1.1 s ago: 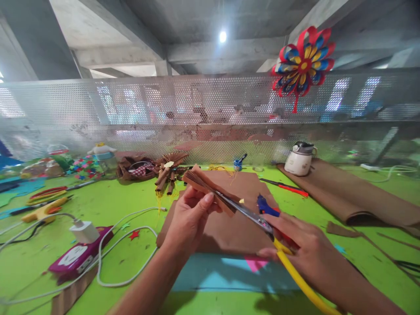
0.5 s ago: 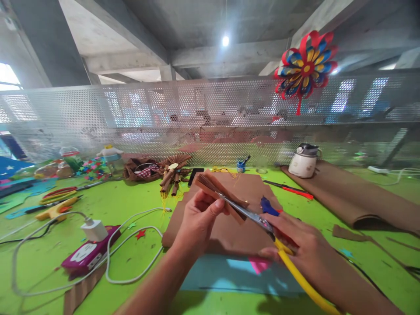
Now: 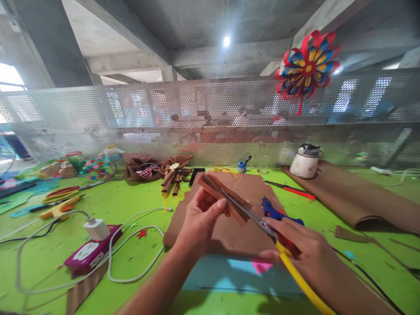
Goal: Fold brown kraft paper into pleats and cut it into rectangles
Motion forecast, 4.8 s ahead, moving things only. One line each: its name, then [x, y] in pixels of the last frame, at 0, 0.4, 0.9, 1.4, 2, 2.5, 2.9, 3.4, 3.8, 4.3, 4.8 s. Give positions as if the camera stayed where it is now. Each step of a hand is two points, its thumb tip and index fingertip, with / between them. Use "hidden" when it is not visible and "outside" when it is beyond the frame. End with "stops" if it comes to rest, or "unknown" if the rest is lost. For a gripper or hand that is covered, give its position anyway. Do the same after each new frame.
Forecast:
pleated brown kraft paper strip: [220, 196] [229, 204] [229, 205] [238, 209] [237, 211] [241, 217] [253, 228] [240, 225] [230, 210] [234, 217] [235, 220]
scissors with yellow and red handles: [275, 237] [271, 236] [271, 239] [268, 241] [275, 237] [293, 198] [278, 203] [274, 204] [284, 226] [282, 230] [284, 233]
left hand: [227, 202]/[222, 191] [235, 208]/[225, 189] [237, 211]/[228, 193] [245, 220]/[236, 204] [240, 216]/[233, 195] [242, 225]/[246, 215] [259, 235]/[260, 225] [250, 214]/[249, 218] [238, 208]/[239, 209] [243, 213]/[243, 212] [248, 212]/[247, 231]
right hand: [266, 249]/[261, 225] [262, 246]/[256, 224] [262, 248]/[256, 227] [259, 247]/[254, 226] [266, 244]/[261, 222] [273, 210]/[269, 191] [259, 211]/[264, 183] [256, 214]/[254, 197] [275, 250]/[265, 215] [271, 256]/[264, 215] [274, 250]/[272, 225]

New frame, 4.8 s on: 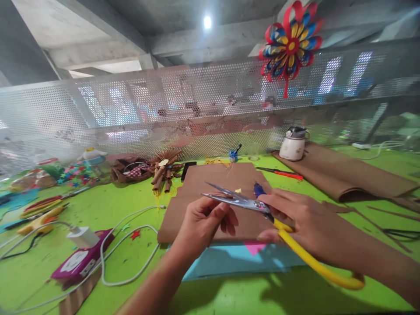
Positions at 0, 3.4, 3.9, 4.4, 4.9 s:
pleated brown kraft paper strip: [222, 212] [216, 218] [214, 218] [222, 218] [221, 223]
scissors with yellow and red handles: [271, 217] [309, 205] stops
small pale yellow scrap: [238, 190] [238, 190] [249, 181] hidden hidden
left hand: [233, 202]/[234, 220] [216, 193]/[222, 195] [216, 194]/[221, 195] [222, 196]/[226, 196] [223, 198]/[228, 199]
right hand: [262, 235]/[260, 211] [244, 190]/[244, 187] [249, 181]/[247, 181] [261, 193]/[260, 187] [246, 182]/[248, 178]

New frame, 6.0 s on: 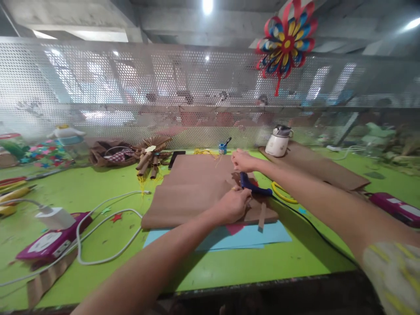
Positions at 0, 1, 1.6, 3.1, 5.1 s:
pleated brown kraft paper strip: [240, 192] [218, 177] [201, 195] [202, 199] [217, 201]
small light blue star: [302, 210] [302, 210] [303, 209] [309, 199] hidden
left hand: [251, 199]/[253, 198] [223, 156]/[227, 158] [203, 175]/[207, 174] [207, 179]/[210, 178] [211, 178]/[214, 182]
right hand: [235, 169]/[238, 169] [352, 270]/[376, 271] [308, 209]/[309, 212] [302, 202]/[313, 199] [279, 231]/[274, 228]

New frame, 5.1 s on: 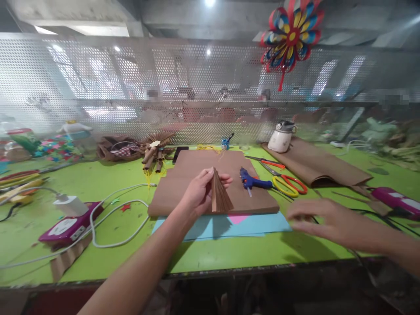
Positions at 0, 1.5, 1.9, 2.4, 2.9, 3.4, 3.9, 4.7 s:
pleated brown kraft paper strip: [220, 192] [207, 181] [216, 185] [223, 179] [223, 181] [226, 185] [231, 188] [225, 185]
left hand: [214, 170]/[217, 175] [194, 161]/[193, 164] [213, 168]/[211, 172] [230, 181]/[230, 184] [227, 179]/[234, 182] [230, 181]/[232, 189] [238, 187]/[236, 196] [230, 184]/[229, 189]
right hand: [279, 219]/[275, 218] [220, 197]/[220, 203] [216, 196]/[219, 201] [224, 192]/[222, 193] [221, 197]/[221, 200] [233, 177]/[237, 176] [236, 181]/[232, 176] [230, 171]/[225, 168]

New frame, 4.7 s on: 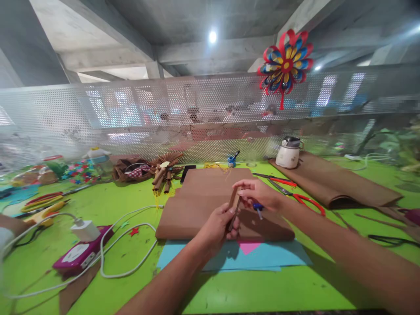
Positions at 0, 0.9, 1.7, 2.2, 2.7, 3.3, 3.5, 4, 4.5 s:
pleated brown kraft paper strip: [234, 208] [208, 196] [212, 196] [224, 190] [220, 190] [216, 190] [216, 190] [231, 204] [234, 200]
yellow string: [215, 166] hidden [220, 203] [246, 211] [246, 198] [225, 241] [226, 201] [236, 196] [239, 189]
left hand: [238, 208]/[238, 212] [214, 198]/[215, 197] [216, 199]/[218, 196] [228, 201]/[229, 198] unknown

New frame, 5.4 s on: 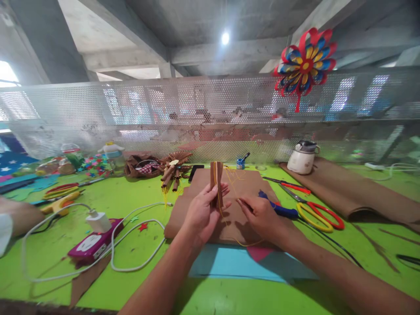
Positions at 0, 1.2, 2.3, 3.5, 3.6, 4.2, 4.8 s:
pleated brown kraft paper strip: [217, 185] [215, 191] [219, 191] [240, 198] [240, 199] [222, 186] [228, 201]
yellow string: [230, 182] [222, 210] [225, 217] [238, 216] [239, 218] [227, 217] [229, 225]
left hand: [220, 188]/[223, 182] [219, 192]/[221, 189] [224, 195]/[227, 189] [249, 207]/[249, 207] [249, 210]/[250, 207] [230, 195]/[233, 187] [234, 210]/[235, 204]
right hand: [239, 203]/[234, 207] [222, 226]/[225, 236] [241, 241]/[251, 252] [238, 186]/[243, 191] [238, 187]/[244, 193] [281, 170]/[285, 176] [285, 179]/[287, 185]

